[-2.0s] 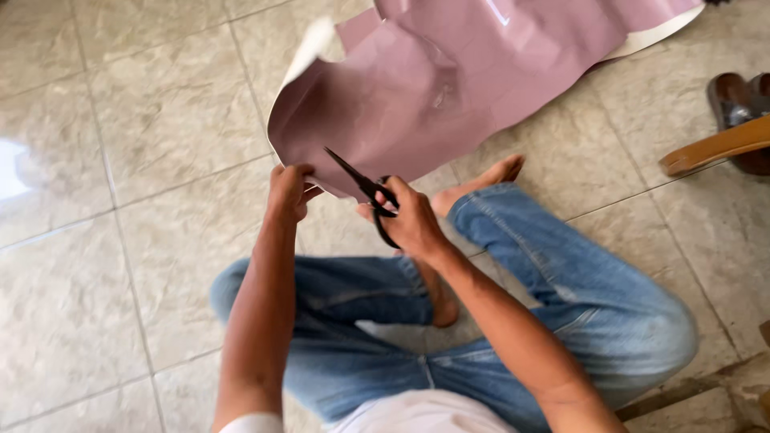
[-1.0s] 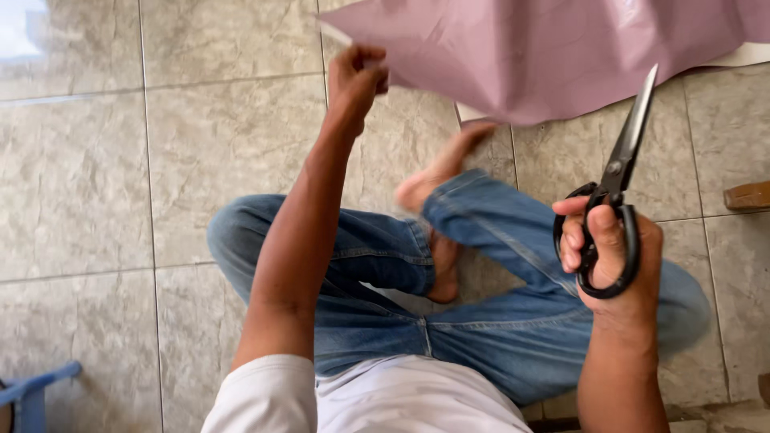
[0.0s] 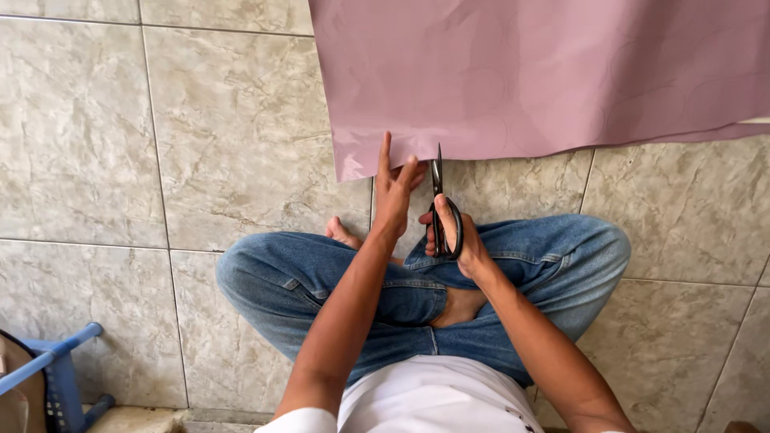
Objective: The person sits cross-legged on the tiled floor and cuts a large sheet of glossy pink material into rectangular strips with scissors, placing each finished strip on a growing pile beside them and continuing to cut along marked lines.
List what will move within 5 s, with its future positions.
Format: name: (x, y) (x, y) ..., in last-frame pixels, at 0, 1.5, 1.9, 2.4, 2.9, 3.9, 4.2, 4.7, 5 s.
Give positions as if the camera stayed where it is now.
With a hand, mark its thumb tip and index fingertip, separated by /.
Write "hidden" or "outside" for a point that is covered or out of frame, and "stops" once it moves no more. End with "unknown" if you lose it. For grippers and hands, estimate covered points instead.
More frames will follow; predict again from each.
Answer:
black-handled scissors: (439, 202) (421, 186) (417, 178) (411, 158) (406, 142) (394, 100) (393, 87) (387, 65) (384, 53)
large glossy pink sheet: (529, 75) (505, 91) (496, 97) (493, 98) (493, 90) (513, 76) (507, 76) (522, 68) (527, 67)
left hand: (412, 161)/(392, 139) (403, 177)/(395, 159) (401, 183)/(393, 166) (397, 190)/(389, 173) (393, 195)/(385, 175) (382, 203)/(374, 185) (378, 207)/(371, 189) (375, 213)/(367, 194) (373, 216)/(365, 197)
right hand: (441, 197)/(424, 224) (415, 182)/(412, 216) (410, 177)/(409, 210) (402, 154)/(407, 194) (397, 133)/(411, 177) (384, 97)/(404, 143) (381, 79)/(397, 131) (375, 59)/(397, 106) (370, 45)/(399, 94)

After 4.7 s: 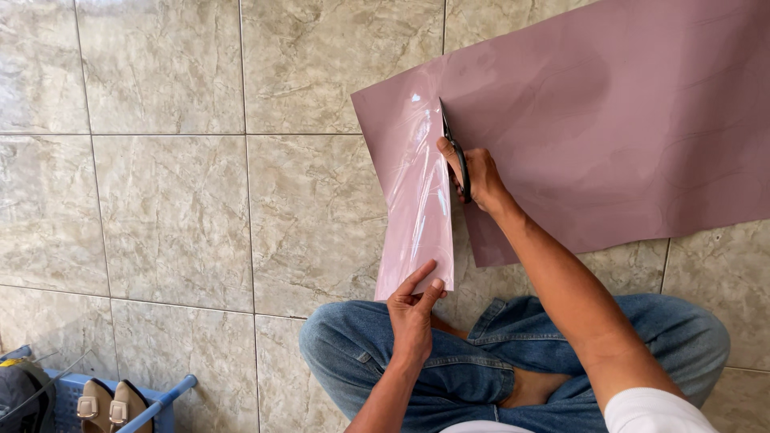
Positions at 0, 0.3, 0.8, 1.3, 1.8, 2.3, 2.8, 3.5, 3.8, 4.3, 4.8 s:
black-handled scissors: (452, 144) (449, 133) (444, 123) (485, 133) (535, 234) (520, 235) (519, 271) outside outside (655, 404) outside
large glossy pink sheet: (590, 132) (595, 131) (592, 131) (610, 117) (610, 117) (610, 117) (610, 117) outside outside (672, 271) (672, 271)
rectangular pink strip: (409, 192) (410, 190) (409, 192) (371, 146) (283, 163) (268, 173) (245, 215) stops
left hand: (442, 282)/(434, 262) (440, 285)/(432, 264) (441, 288)/(433, 268) (418, 223)/(403, 195) (315, 211)/(291, 169) (306, 237)/(275, 217) (349, 245)/(340, 220) (706, 281)/(697, 276) (745, 430)/(725, 404) (511, 389)/(497, 357) outside
right hand: (441, 140)/(462, 179) (436, 129)/(463, 168) (428, 117)/(459, 153) (469, 138)/(477, 165) (530, 249)/(551, 241) (513, 257)/(533, 241) (504, 292)/(523, 283) outside/(765, 311) outside (636, 418)/(663, 412) outside

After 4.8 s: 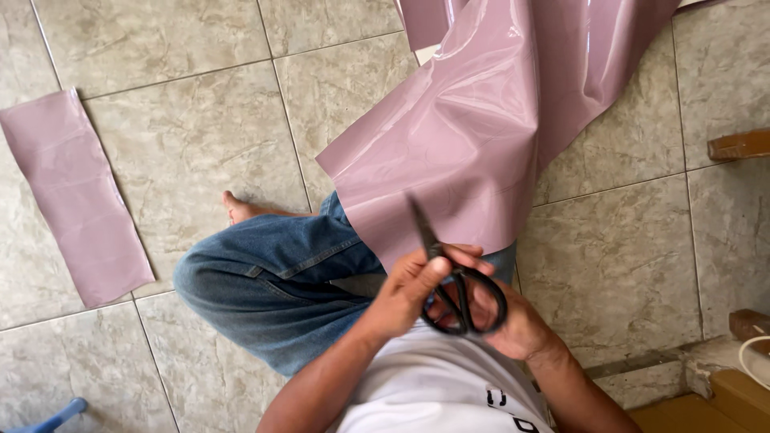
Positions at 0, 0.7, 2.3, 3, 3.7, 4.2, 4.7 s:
black-handled scissors: (443, 267) (633, 96) hidden (661, 250) (528, 374) (522, 370) (506, 347)
large glossy pink sheet: (481, 132) (498, 125) (582, 178) (556, 174) (503, 209) (494, 228) (503, 219)
left hand: (441, 261)/(468, 263) (363, 246)/(327, 213) (392, 243)/(374, 204) (417, 236)/(400, 183) (417, 303)/(404, 253) (417, 320)/(403, 271) (413, 313)/(399, 263)
right hand: (472, 290)/(444, 281) (606, 100)/(636, 115) unknown

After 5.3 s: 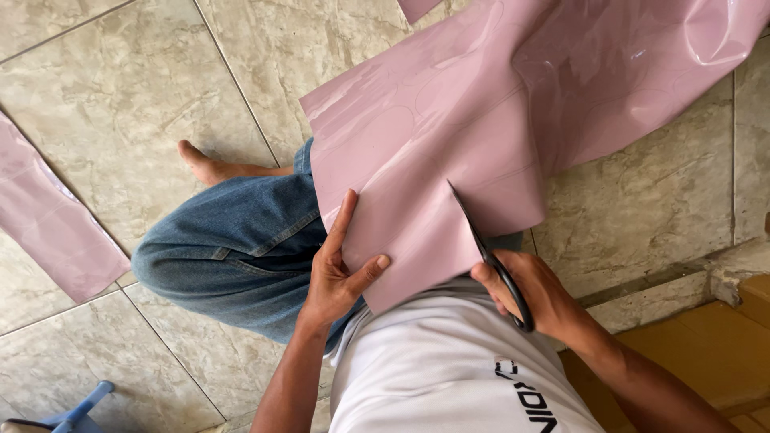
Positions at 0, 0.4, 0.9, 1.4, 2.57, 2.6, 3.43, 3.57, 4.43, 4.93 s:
black-handled scissors: (487, 255) (476, 242) (456, 212) (430, 188) (403, 135) (398, 127) (359, 130) (459, 139) outside outside
large glossy pink sheet: (493, 126) (493, 123) (513, 92) (501, 68) (505, 51) (503, 47) (447, 24) (462, 24) (471, 32) outside
left hand: (390, 260)/(353, 193) (385, 263)/(347, 195) (354, 197)/(320, 135) (334, 193)/(283, 123) (296, 125)/(248, 45) (291, 125)/(238, 47) (236, 104)/(205, 65) (229, 101)/(210, 67) (248, 104)/(246, 87) (204, 17)/outside
right hand: (480, 268)/(499, 291) (464, 250)/(482, 278) (450, 220)/(458, 249) (423, 200)/(433, 228) (396, 138)/(408, 182) (390, 130)/(401, 173) (365, 150)/(395, 171) (447, 162)/(444, 165) outside outside

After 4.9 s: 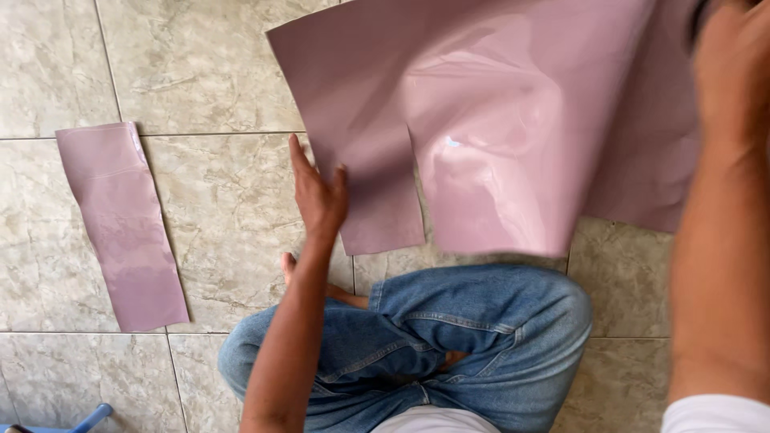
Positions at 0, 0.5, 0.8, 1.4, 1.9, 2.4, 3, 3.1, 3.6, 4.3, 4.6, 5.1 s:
black-handled scissors: (704, 18) (474, 193) (425, 189) (414, 154) (407, 142) (403, 115) (397, 92) (396, 86) (397, 77) (391, 44) (393, 24) (423, 44)
large glossy pink sheet: (529, 126) (534, 115) (536, 129) (519, 139) (515, 139) (524, 120) (540, 108) (536, 105) (526, 106) (515, 87) stops
rectangular pink strip: hidden hidden hidden hidden hidden (345, 132) (351, 135) (350, 134) (358, 137) (369, 119) (367, 124) (357, 125)
left hand: (343, 167)/(307, 137) (380, 222)/(381, 193) (379, 234)/(381, 213) (377, 252)/(377, 218) (374, 261)/(374, 225) (373, 262)/(373, 224) (382, 267)/(381, 230) (383, 267)/(381, 231) (377, 261)/(379, 232) (350, 226)/(329, 214) (342, 233)/(337, 226) (256, 243)/(249, 229)
right hand: (682, 23)/(691, 30) (458, 203)/(467, 208) (427, 181)/(417, 216) (406, 146)/(406, 186) (398, 138)/(403, 179) (389, 105)/(402, 151) (383, 87)/(408, 135) (382, 82)/(406, 130) (374, 76)/(401, 113) (372, 39)/(394, 77) (379, 8)/(389, 54) (390, 74)/(404, 63)

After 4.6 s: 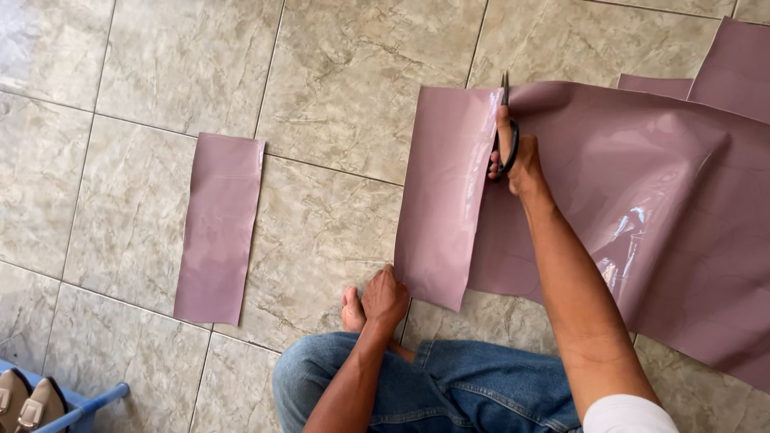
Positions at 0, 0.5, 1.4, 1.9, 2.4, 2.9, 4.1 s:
black-handled scissors: (505, 125) (531, 147) (400, 205) (418, 229) (518, 310) outside (534, 289)
rectangular pink strip: (446, 195) (452, 195) (242, 205) (249, 204) (222, 221) stops
left hand: (398, 285)/(394, 277) (345, 275)/(343, 260) (191, 280)/(190, 276) (198, 286)/(188, 285) (202, 295)/(196, 283) (436, 217)/(422, 192) (474, 272)/(485, 265)
right hand: (499, 111)/(493, 146) (492, 163)/(508, 157) (383, 221)/(393, 218) (403, 247)/(414, 245) (501, 324)/(503, 325) outside/(768, 403) (532, 311)/(541, 300)

